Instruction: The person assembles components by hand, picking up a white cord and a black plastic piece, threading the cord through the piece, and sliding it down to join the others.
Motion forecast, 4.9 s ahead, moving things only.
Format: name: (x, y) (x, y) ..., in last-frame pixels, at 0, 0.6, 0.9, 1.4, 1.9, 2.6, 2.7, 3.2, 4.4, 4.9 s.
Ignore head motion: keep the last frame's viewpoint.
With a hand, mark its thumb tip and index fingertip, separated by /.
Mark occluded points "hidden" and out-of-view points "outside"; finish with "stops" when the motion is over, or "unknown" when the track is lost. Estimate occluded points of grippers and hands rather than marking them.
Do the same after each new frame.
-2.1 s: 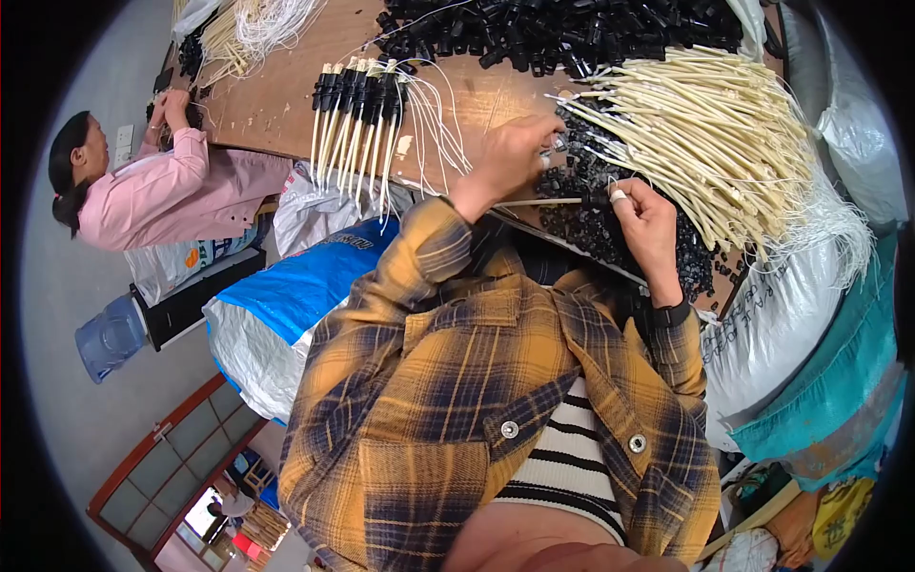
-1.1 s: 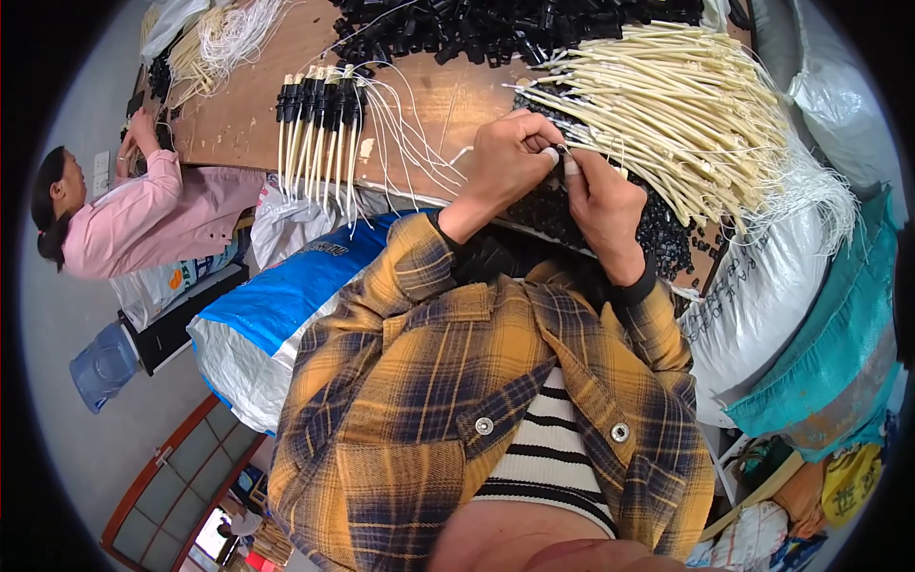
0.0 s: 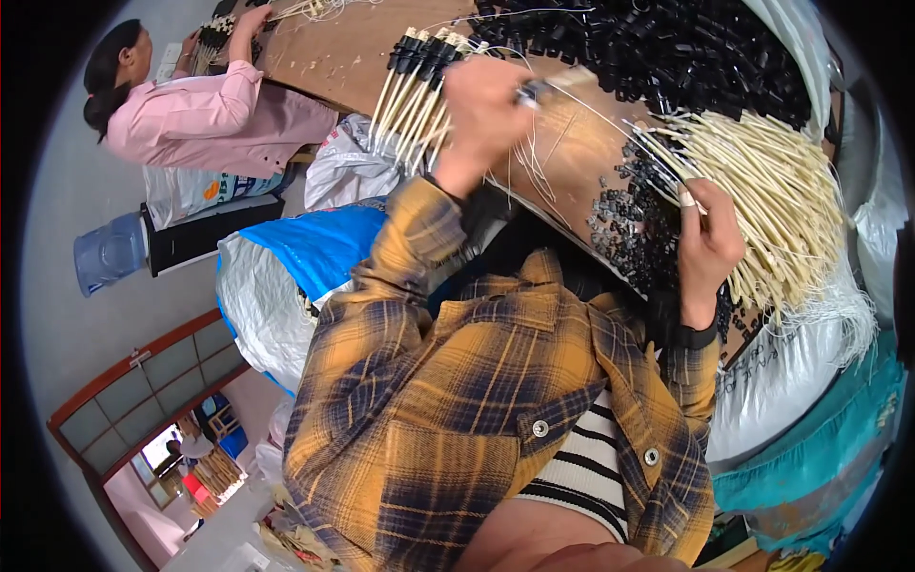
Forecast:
cream plastic tube with white cord: hidden hidden (690, 157) (678, 191) (663, 205) (679, 221) (613, 192) (605, 174) (614, 213) (618, 231)
black plastic connector: hidden hidden (588, 75) (595, 118) (608, 139) (637, 178) (667, 218) (623, 172) hidden (642, 233)
left hand: (536, 85)/(537, 84) (583, 88)/(595, 84) (567, 79)/(598, 69) (602, 126)/(608, 110) (610, 153)/(619, 145) (639, 186)/(659, 187) (656, 223)/(667, 223) (628, 191)/(637, 180) (631, 212)/(647, 209) (601, 172)/(623, 167)
right hand: (686, 189)/(690, 181) (718, 220)/(723, 215) (709, 210)/(715, 200) (693, 241)/(694, 221) (686, 247)/(684, 227) (693, 232)/(711, 201) (679, 218)/(684, 200) (639, 221)/(651, 211) (641, 224)/(641, 208) (661, 228)/(659, 226)

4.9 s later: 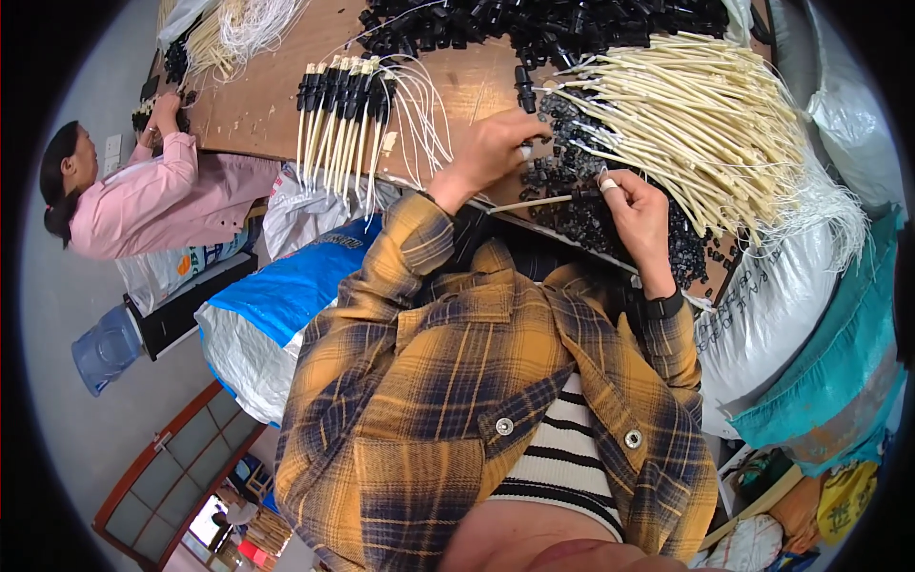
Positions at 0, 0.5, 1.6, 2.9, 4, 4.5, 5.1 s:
cream plastic tube with white cord: (560, 199) (527, 161) (531, 168) (313, 118) (447, 103) (303, 124) hidden
black plastic connector: (586, 193) (586, 165) (571, 164) (318, 86) (486, 96) (311, 88) hidden
black plastic connector: (525, 89) (525, 89) (525, 89) (525, 89) (525, 89) (525, 89) (555, 134)
small black plastic clip: (539, 142) (593, 153) hidden hidden hidden hidden hidden
left hand: (529, 146)/(547, 133) (591, 159)/(594, 141) (568, 173)/(583, 158) (328, 87)/(318, 80) (466, 96)/(489, 75) (311, 91)/(303, 75) (551, 141)/(562, 125)
right hand: (604, 182)/(602, 181) (597, 160)/(589, 161) (609, 194)/(595, 169) (587, 166)/(586, 151) (575, 129)/(563, 112) (547, 205)/(540, 178) (662, 142)/(665, 141)

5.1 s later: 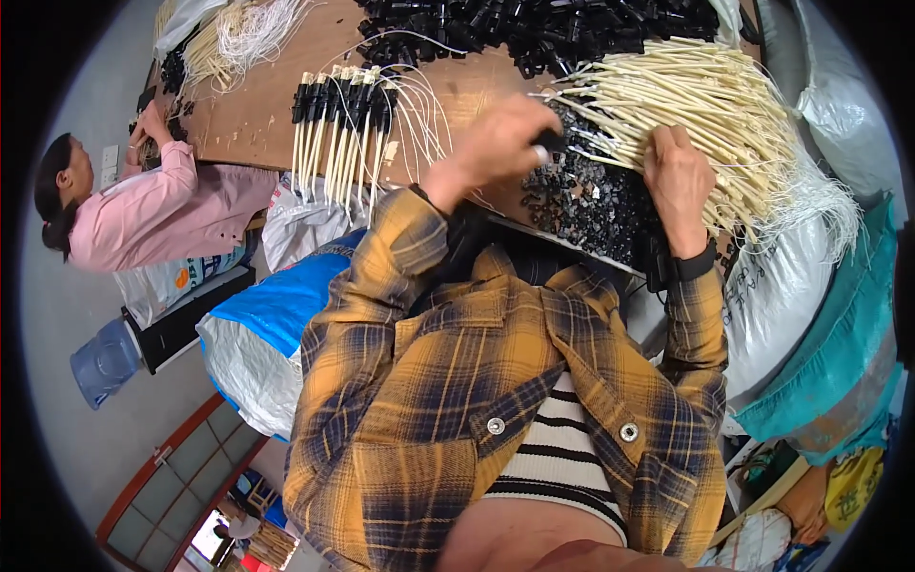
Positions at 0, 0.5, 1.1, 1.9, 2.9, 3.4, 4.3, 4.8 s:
cream plastic tube with white cord: (643, 154) (607, 146) (594, 166) (543, 169) (557, 172) (521, 155) (519, 181) (517, 200)
black plastic connector: (549, 140) (515, 126) (536, 148) (570, 169) (571, 173) (536, 145) (546, 183) (545, 193)
left hand: (546, 147)/(556, 131) (514, 136)/(536, 118) (522, 153)/(551, 136) (576, 181)/(591, 159) (584, 180)/(593, 160) (547, 161)/(551, 149) (536, 186)/(563, 149) (539, 180)/(550, 170)
right hand: (654, 143)/(657, 142) (629, 170)/(618, 145) (620, 185)/(601, 163) (627, 159)/(630, 120) (622, 173)/(635, 126) (571, 190)/(576, 171) (567, 183)/(568, 174) (566, 192)/(560, 184)

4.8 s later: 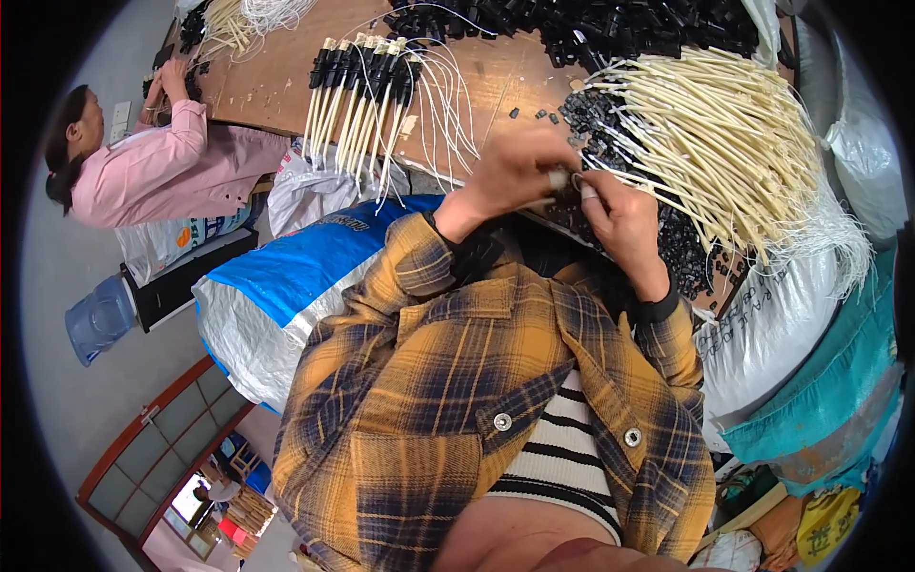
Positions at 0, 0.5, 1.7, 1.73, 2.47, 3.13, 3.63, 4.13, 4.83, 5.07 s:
cream plastic tube with white cord: (536, 189) (564, 181) (549, 159) (550, 159) (538, 196) (556, 158) (533, 153) (531, 172) (556, 196) (565, 189)
black plastic connector: (566, 186) (594, 177) (595, 166) (593, 164) (571, 201) (579, 141) (571, 150) (573, 176) (591, 194) (595, 190)
left hand: (562, 172)/(574, 164) (559, 133)/(567, 121) (582, 147)/(589, 131) (587, 153)/(596, 138) (560, 210)/(583, 188) (580, 148)/(593, 151) (551, 153)/(583, 137) (562, 181)/(598, 162) (520, 143)/(533, 127) (555, 148)/(569, 130)
right hand: (587, 188)/(581, 179) (615, 165)/(611, 165) (614, 165)/(612, 155) (622, 165)/(619, 153) (691, 169)/(701, 150) (596, 191)/(603, 169) (613, 171)/(613, 160) (591, 185)/(589, 168) (613, 188)/(611, 182) (614, 182)/(611, 181)

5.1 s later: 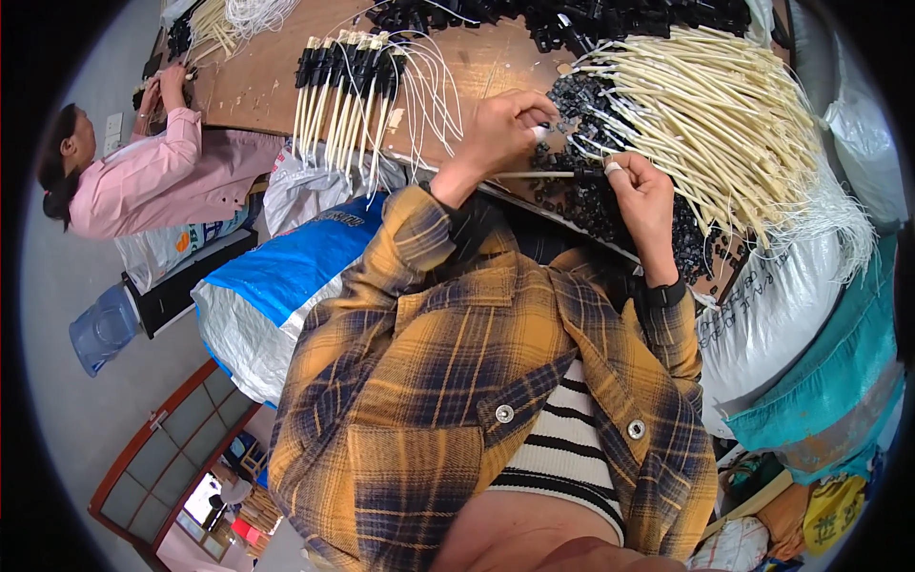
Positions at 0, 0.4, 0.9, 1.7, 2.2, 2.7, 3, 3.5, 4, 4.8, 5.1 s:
cream plastic tube with white cord: (558, 174) (536, 159) (544, 151) (521, 148) (491, 120) hidden hidden hidden hidden hidden hidden
black plastic connector: (589, 174) (586, 166) (581, 154) (570, 143) (527, 108) hidden hidden hidden hidden hidden hidden
cream plastic tube with white cord: hidden hidden hidden hidden hidden hidden (655, 175) (606, 106) (607, 159) (567, 138) (519, 111)
black plastic connector: hidden hidden hidden hidden hidden hidden (547, 44) (526, 68) (559, 130) (597, 144) (538, 97)
small black plastic clip: (543, 124) (559, 129) (583, 138) hidden hidden hidden hidden hidden hidden hidden hidden
left hand: (546, 134)/(560, 115) (595, 161)/(619, 149) (574, 138)/(583, 125) (567, 153)/(583, 136) (512, 109)/(517, 101) (478, 57)/(479, 26) (538, 58)/(533, 38) (515, 76)/(525, 53) (546, 109)/(561, 114) (587, 149)/(593, 128) (552, 109)/(548, 115)
right hand: (608, 166)/(605, 165) (602, 155)/(593, 149) (598, 155)/(600, 149) (607, 171)/(589, 139) (579, 135)/(582, 121) (602, 159)/(607, 141) (679, 188)/(682, 175) (646, 156)/(646, 133) (618, 173)/(617, 140) (687, 144)/(670, 138) (647, 161)/(653, 157)

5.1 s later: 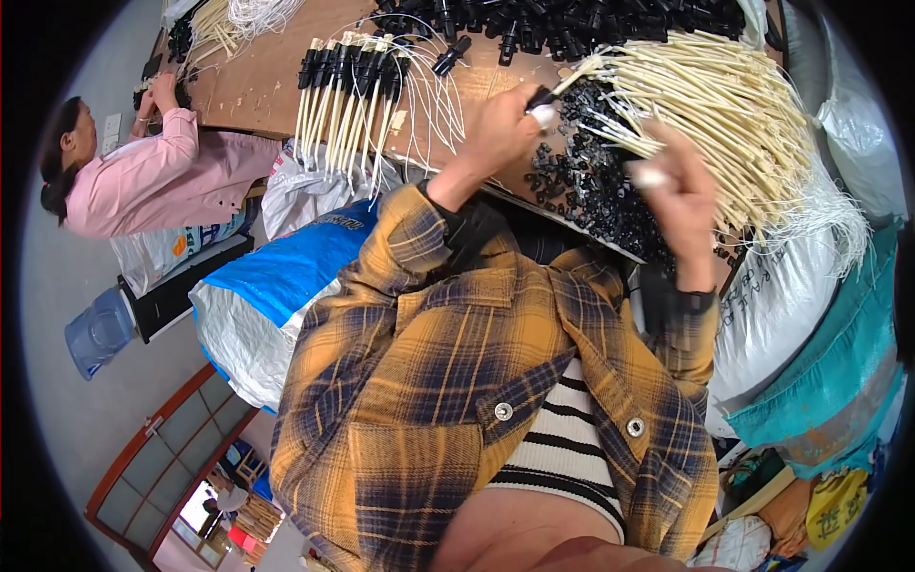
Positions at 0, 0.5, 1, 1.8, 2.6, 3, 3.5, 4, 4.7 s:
cream plastic tube with white cord: (522, 114) (530, 132) (539, 146) (542, 168) (553, 158) (554, 150) (548, 163) (539, 157) (501, 161)
black plastic connector: (540, 100) (562, 129) (581, 149) (568, 166) (583, 156) (591, 151) (585, 152) (579, 153) (568, 154)
left hand: (554, 112)/(550, 118) (544, 135)/(568, 115) (555, 148)/(588, 135) (556, 154)/(562, 137) (596, 159)/(618, 153) (582, 145)/(592, 134) (574, 135)/(586, 125) (576, 163)/(596, 146) (558, 159)/(563, 144)
right hand: (648, 162)/(653, 158) (607, 152)/(605, 141) (595, 159)/(593, 144) (584, 170)/(580, 161) (606, 160)/(596, 151) (600, 151)/(604, 144) (595, 173)/(597, 159) (621, 185)/(605, 147) (576, 151)/(581, 141)

